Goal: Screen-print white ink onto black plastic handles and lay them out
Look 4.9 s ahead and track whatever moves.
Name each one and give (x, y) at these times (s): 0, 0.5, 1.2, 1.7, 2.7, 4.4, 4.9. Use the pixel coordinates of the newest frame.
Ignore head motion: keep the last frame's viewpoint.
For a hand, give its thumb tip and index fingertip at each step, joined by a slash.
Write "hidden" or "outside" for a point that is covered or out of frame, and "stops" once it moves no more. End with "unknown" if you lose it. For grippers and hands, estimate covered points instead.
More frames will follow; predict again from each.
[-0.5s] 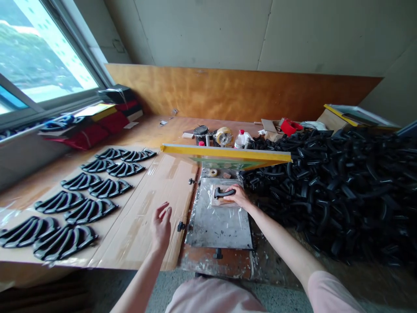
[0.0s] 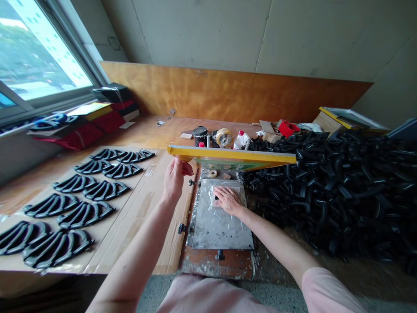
yellow-edged printing screen frame: (229, 159) (221, 210) (221, 211) (221, 211) (220, 211) (225, 159) (226, 169)
small ink-covered squeegee: (221, 161) (221, 161) (224, 183) (219, 180) (222, 195) hidden (223, 157)
black plastic handle: (220, 196) hidden hidden hidden hidden (169, 225) (169, 225)
black plastic handle: hidden hidden hidden hidden hidden (239, 195) (222, 195)
left hand: (178, 155)/(188, 164) (190, 211)/(191, 204) (192, 214)/(192, 208) stops
right hand: (214, 203)/(211, 192) (248, 176)/(245, 170) (229, 184)/(227, 185) (224, 184)/(221, 185) (226, 196)/(222, 198) (238, 200)/(237, 193) (231, 194)/(228, 193)

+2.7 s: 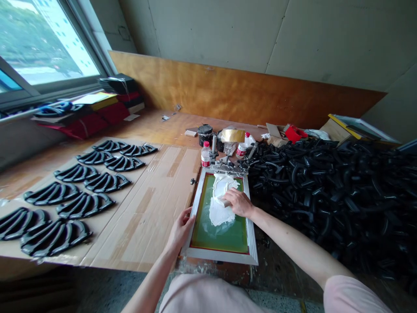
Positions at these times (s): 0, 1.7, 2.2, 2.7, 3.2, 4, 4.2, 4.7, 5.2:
yellow-edged printing screen frame: (220, 213) (230, 161) (231, 172) (221, 214) (221, 214) (237, 163) stops
small ink-covered squeegee: (225, 199) hidden (230, 160) (224, 174) (222, 190) hidden hidden hidden hidden
black plastic handle: hidden (241, 199) (224, 197) hidden hidden (226, 198) (226, 195) (149, 237) (161, 233)
black plastic handle: hidden hidden hidden hidden hidden hidden hidden (262, 214) (225, 199)
right hand: (228, 199)/(224, 201) (240, 204)/(239, 197) (233, 198)/(230, 196) (225, 180)/(223, 174) (228, 195)/(224, 196) (241, 190)/(241, 186) (226, 203)/(226, 199) (262, 222)/(258, 220) (225, 202)/(224, 202)

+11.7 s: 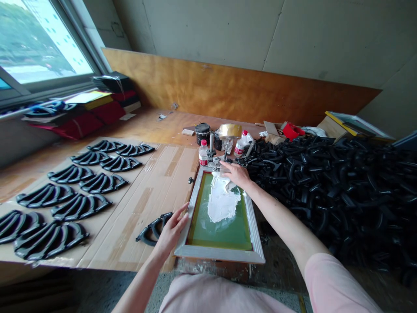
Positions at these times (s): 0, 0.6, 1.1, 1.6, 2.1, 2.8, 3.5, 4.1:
yellow-edged printing screen frame: (220, 211) (235, 162) (235, 162) (235, 162) (235, 162) (235, 162) (223, 208) (219, 212)
small ink-covered squeegee: (225, 169) hidden hidden hidden hidden hidden (227, 164) (221, 194)
black plastic handle: hidden (223, 194) (133, 259) (138, 247) (135, 250) (138, 248) stops
black plastic handle: hidden hidden (266, 224) (261, 217) (266, 219) (222, 195) hidden hidden
left hand: (188, 215)/(189, 207) (199, 183)/(205, 184) (140, 256)/(149, 257) (148, 246)/(147, 261) (154, 252)/(146, 246) (188, 227)/(191, 230) (181, 198)/(191, 196) (192, 214)/(192, 207)
right hand: (224, 174)/(222, 162) (225, 199)/(227, 197) (266, 223)/(260, 220) (263, 218)/(262, 218) (265, 220)/(266, 218) (223, 198)/(220, 198) (256, 184)/(253, 184) (226, 195)/(226, 197)

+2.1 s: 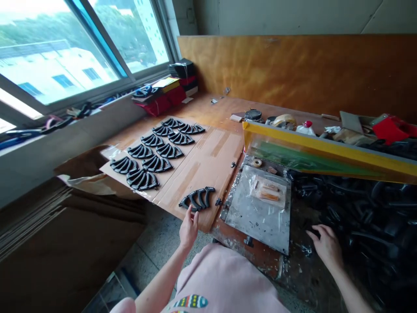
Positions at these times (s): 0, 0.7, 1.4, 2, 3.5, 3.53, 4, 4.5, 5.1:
yellow-edged printing screen frame: (309, 156) (309, 156) (276, 199) (262, 203) (311, 154) stops
small ink-covered squeegee: hidden hidden (278, 157) (265, 186) hidden hidden hidden hidden hidden
black plastic handle: (313, 230) (267, 187) hidden hidden (242, 206) (236, 206) (180, 215) (183, 207) (183, 207)
black plastic handle: hidden hidden hidden hidden hidden hidden (321, 226) (328, 219) (269, 188)
left hand: (198, 214)/(193, 207) (229, 205)/(230, 208) (231, 177)/(238, 178) (234, 195)/(232, 189) (236, 204)/(236, 211) (228, 204)/(230, 211) (180, 212)/(188, 219) (187, 205)/(186, 210) (207, 203)/(207, 200)
right hand: (311, 231)/(313, 230) (265, 190)/(261, 189) (314, 187)/(307, 186) (271, 188)/(270, 190) (253, 215)/(250, 209) (262, 216)/(259, 211) (321, 234)/(315, 226) (332, 220)/(338, 219) (277, 193)/(271, 188)

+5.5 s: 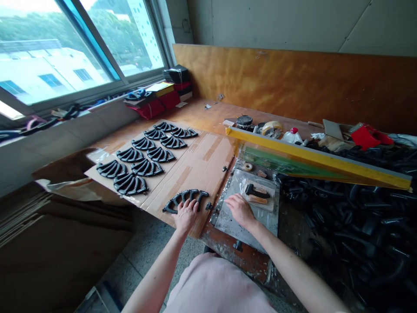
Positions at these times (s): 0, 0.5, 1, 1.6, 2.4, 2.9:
black plastic handle: (200, 198) (198, 196) (198, 194) (210, 146) (208, 131) (210, 133)
black plastic handle: (192, 197) (190, 196) (190, 194) (204, 141) (202, 129) (206, 132)
black plastic handle: (185, 197) (183, 197) (183, 193) (199, 138) (198, 128) (202, 130)
black plastic handle: (177, 202) (176, 200) (176, 196) (194, 136) (194, 127) (198, 130)
black plastic handle: (170, 209) (166, 206) (166, 200) (188, 134) (190, 127) (194, 130)
left hand: (197, 204)/(197, 200) (188, 206)/(184, 200) (193, 205)/(188, 199) (205, 151)/(205, 147) (204, 144)/(203, 138) (197, 170)/(197, 167)
right hand: (227, 204)/(223, 203) (193, 205)/(195, 205) (192, 202)/(193, 204) (204, 152)/(208, 150) (205, 141)/(208, 140) (204, 180)/(204, 175)

